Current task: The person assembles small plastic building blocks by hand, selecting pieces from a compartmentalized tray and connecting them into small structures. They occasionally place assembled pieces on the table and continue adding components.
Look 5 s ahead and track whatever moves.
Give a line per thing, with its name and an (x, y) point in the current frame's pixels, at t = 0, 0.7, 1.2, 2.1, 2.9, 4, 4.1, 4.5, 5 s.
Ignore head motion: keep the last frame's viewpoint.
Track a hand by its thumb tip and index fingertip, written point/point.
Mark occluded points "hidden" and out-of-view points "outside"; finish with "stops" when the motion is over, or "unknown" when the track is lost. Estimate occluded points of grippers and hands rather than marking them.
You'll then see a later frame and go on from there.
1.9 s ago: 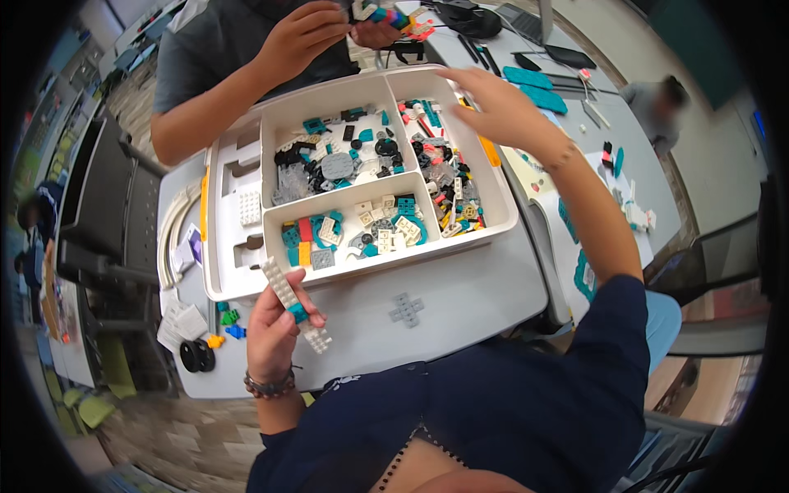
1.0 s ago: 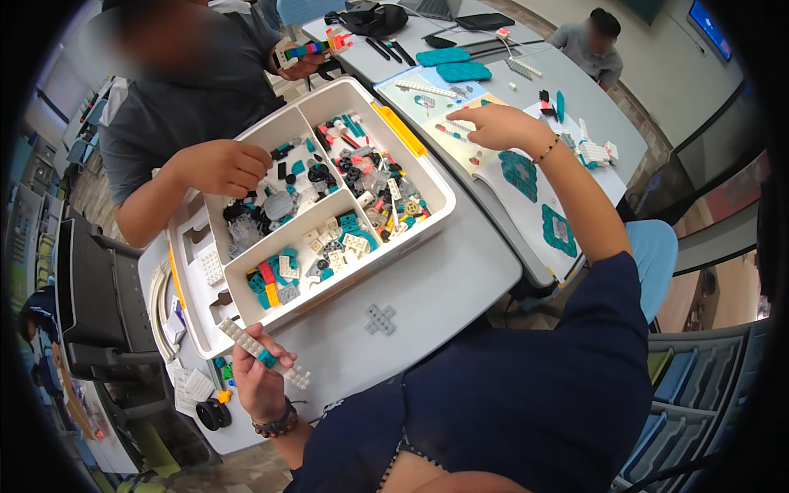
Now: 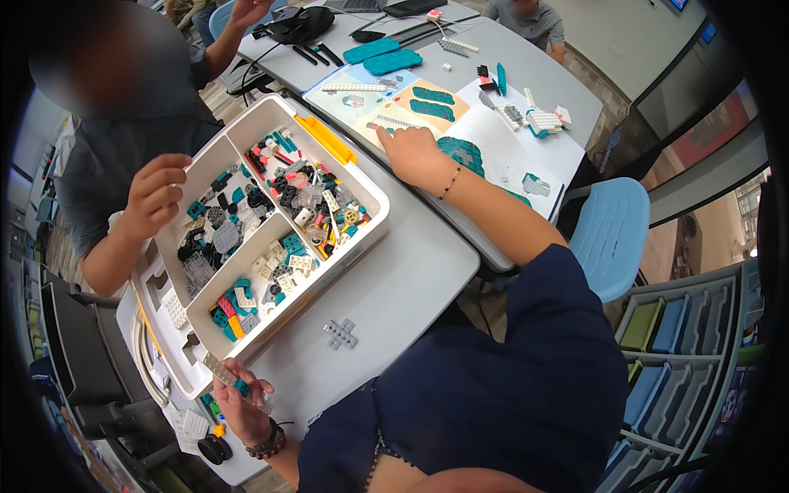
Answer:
long white plate with teal brick: (238, 383) (230, 386) (234, 385) (195, 448) (215, 432) (241, 351) (235, 348) (240, 355) (243, 360)
gray cross-shaped plate: (340, 334) (340, 334) (340, 334) (340, 334) (386, 308) (414, 259) stops
left hand: (227, 388)/(229, 357) (208, 379)/(226, 360) (210, 378)/(229, 358) (180, 452)/(171, 424) (200, 441)/(204, 410) (208, 341)/(224, 320) (207, 341)/(224, 320) (214, 351)/(236, 330) (217, 354)/(239, 335)
right hand: (399, 154)/(384, 130) (394, 158)/(383, 136) (397, 156)/(381, 133) (413, 270)/(390, 260) (384, 310)/(377, 303) (415, 277)/(410, 256) stops

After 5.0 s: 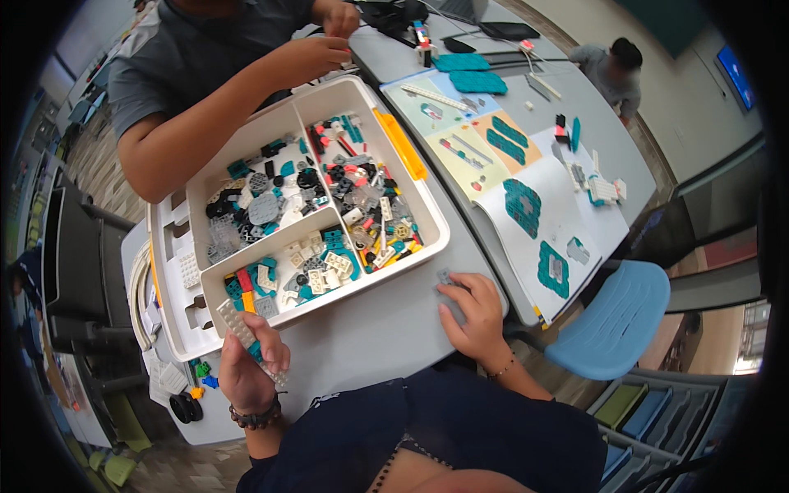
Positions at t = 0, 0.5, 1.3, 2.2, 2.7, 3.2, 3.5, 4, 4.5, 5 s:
long white plate with teal brick: (253, 346) (251, 347) (255, 348) (307, 279) (327, 289) (342, 273) (344, 277) (400, 339) (420, 365) (234, 372)
small coral-red brick: hidden hidden hidden (337, 272) (345, 267) (362, 251) (360, 256) (391, 358) (403, 380) (216, 361)
left hand: (227, 333)/(255, 320) (224, 334)/(252, 324) (229, 337)/(259, 320) (297, 273)/(296, 206) (327, 264)/(327, 205) (346, 273)/(356, 234) (364, 276)/(355, 246) (393, 359)/(386, 329) (398, 389)/(400, 352) (211, 371)/(225, 347)
right hand: (449, 306)/(447, 289) (448, 307)/(447, 290) (433, 78)/(441, 63) (355, 282)/(348, 259) (360, 271)/(353, 249) (377, 252)/(367, 233) (380, 261)/(372, 245) (399, 352)/(369, 311) (406, 360)/(384, 329) (403, 366)/(380, 350)

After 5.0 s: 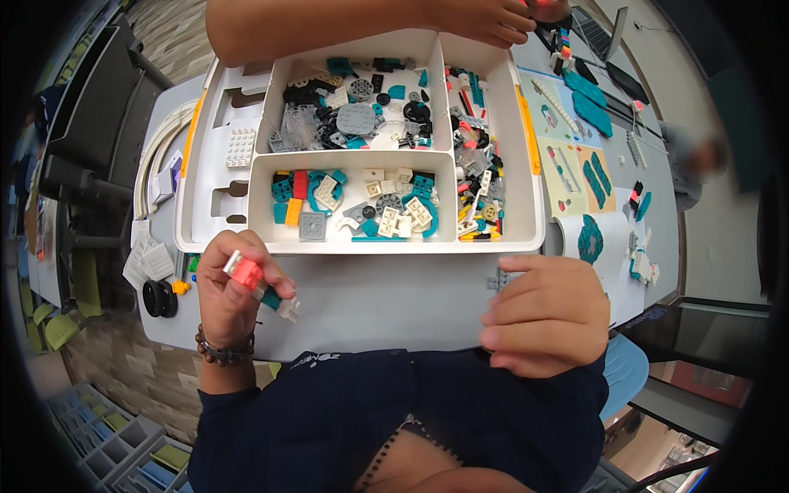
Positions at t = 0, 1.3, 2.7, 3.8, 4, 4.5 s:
long white plate with teal brick: (266, 293) (258, 298) (298, 314) (497, 276) (498, 279) (546, 248)
small coral-red brick: (247, 272) (259, 274) (284, 284) (537, 239) hidden hidden
small gray brick: hidden hidden (465, 244) (553, 231) (543, 223) (549, 253)
left hand: (239, 285)/(262, 256) (234, 265)/(274, 260) (261, 273)/(294, 256) (531, 229)/(527, 206) (534, 234)/(537, 211) (538, 261)/(538, 255)
right hand: (494, 358)/(492, 337) (515, 347)/(518, 332) (474, 258)/(447, 231) (554, 236)/(572, 228) (546, 237)/(562, 231) (546, 262)/(557, 250)

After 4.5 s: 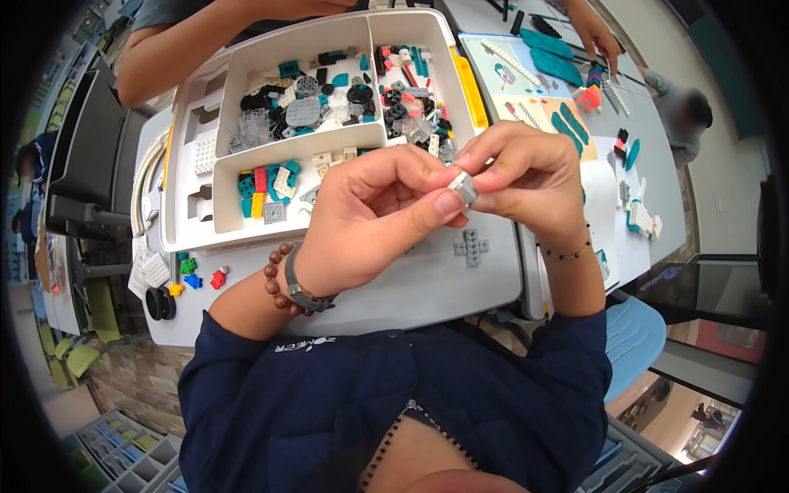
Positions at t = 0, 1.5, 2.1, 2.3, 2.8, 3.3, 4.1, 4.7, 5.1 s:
long white plate with teal brick: (456, 184) (445, 81) (446, 111) (443, 114) (441, 119) (449, 147) (489, 145) (480, 154) (479, 158)
small coral-red brick: hidden (420, 36) (426, 61) (422, 63) (412, 71) (415, 99) (440, 122) (431, 136) (433, 135)
small gray brick: (466, 191) hidden hidden hidden (402, 56) (410, 78) (423, 116) (415, 130) (418, 129)
long plain white plate: (513, 65) (472, 85) (452, 99) (446, 100) (453, 99) (439, 133) (485, 129) (474, 141) (475, 145)
left hand: (448, 199)/(451, 194) (418, 27)/(424, 7) (424, 54)/(432, 30) (424, 52)/(430, 33) (404, 60)/(413, 39) (382, 73)/(397, 63) (432, 133)/(457, 96) (422, 144)/(442, 118) (431, 152)/(450, 121)
right hand: (473, 203)/(477, 187) (502, 98)/(487, 93) (480, 136)/(470, 129) (474, 141)/(467, 131) (474, 179)/(497, 129) (473, 191)/(492, 150) (516, 168)/(527, 136) (499, 174)/(514, 140) (494, 175)/(507, 147)

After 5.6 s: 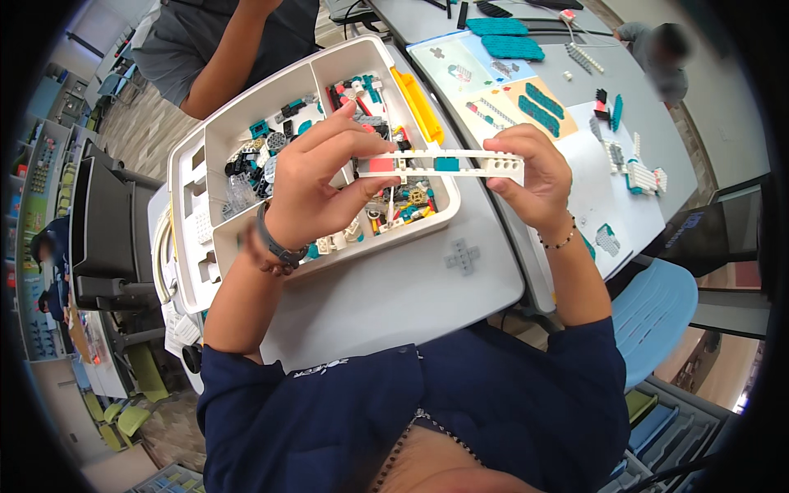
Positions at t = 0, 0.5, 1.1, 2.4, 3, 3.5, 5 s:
long white plate with teal brick: (444, 170) (431, 210) (377, 240) (548, 67) (558, 66) (553, 84) (487, 91)
small coral-red brick: (382, 165) hidden hidden hidden hidden hidden (461, 75)
long plain white plate: (441, 153) (443, 192) (395, 225) (549, 59) (562, 59) (557, 77) (491, 86)
left hand: (386, 177)/(386, 152) (424, 210)/(432, 181) (381, 237)/(384, 215) outside outside outside/(301, 480) (365, 307)/(376, 313)
right hand: (480, 183)/(489, 145) (473, 221)/(485, 187) (443, 251)/(446, 212) (573, 82)/(578, 66) (580, 89)/(588, 79) (581, 108)/(597, 106) (527, 170)/(515, 160)

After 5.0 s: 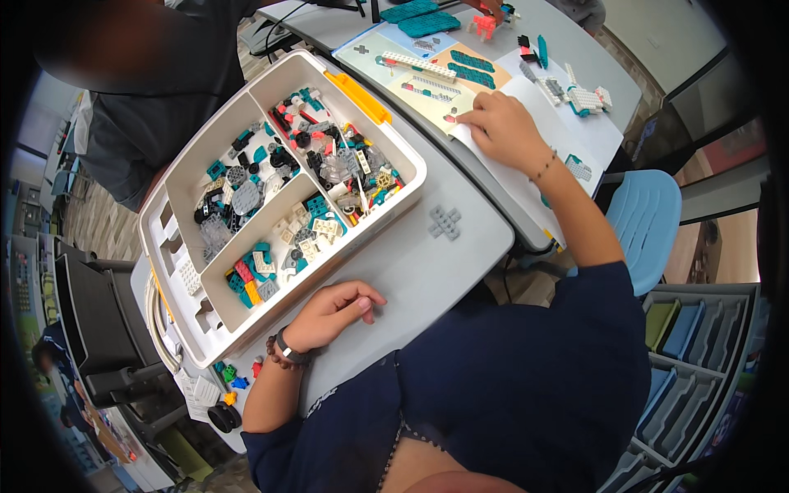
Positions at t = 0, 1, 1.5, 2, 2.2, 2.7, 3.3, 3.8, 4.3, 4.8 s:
left hand: (369, 302)/(382, 306) (360, 296)/(374, 299) (359, 297)/(373, 299) (362, 297)/(375, 299) (362, 296)/(375, 298) (365, 295)/(379, 297) (361, 296)/(374, 298) (351, 294)/(363, 296) (354, 288)/(365, 289) (359, 289)/(372, 290)
right hand: (477, 127)/(463, 121) (476, 137)/(466, 130) (474, 136)/(465, 129) (475, 135)/(462, 128) (475, 135)/(463, 128) (476, 134)/(466, 128) (475, 134)/(464, 126) (487, 307)/(470, 306) (476, 492)/outside (449, 469)/(440, 482)

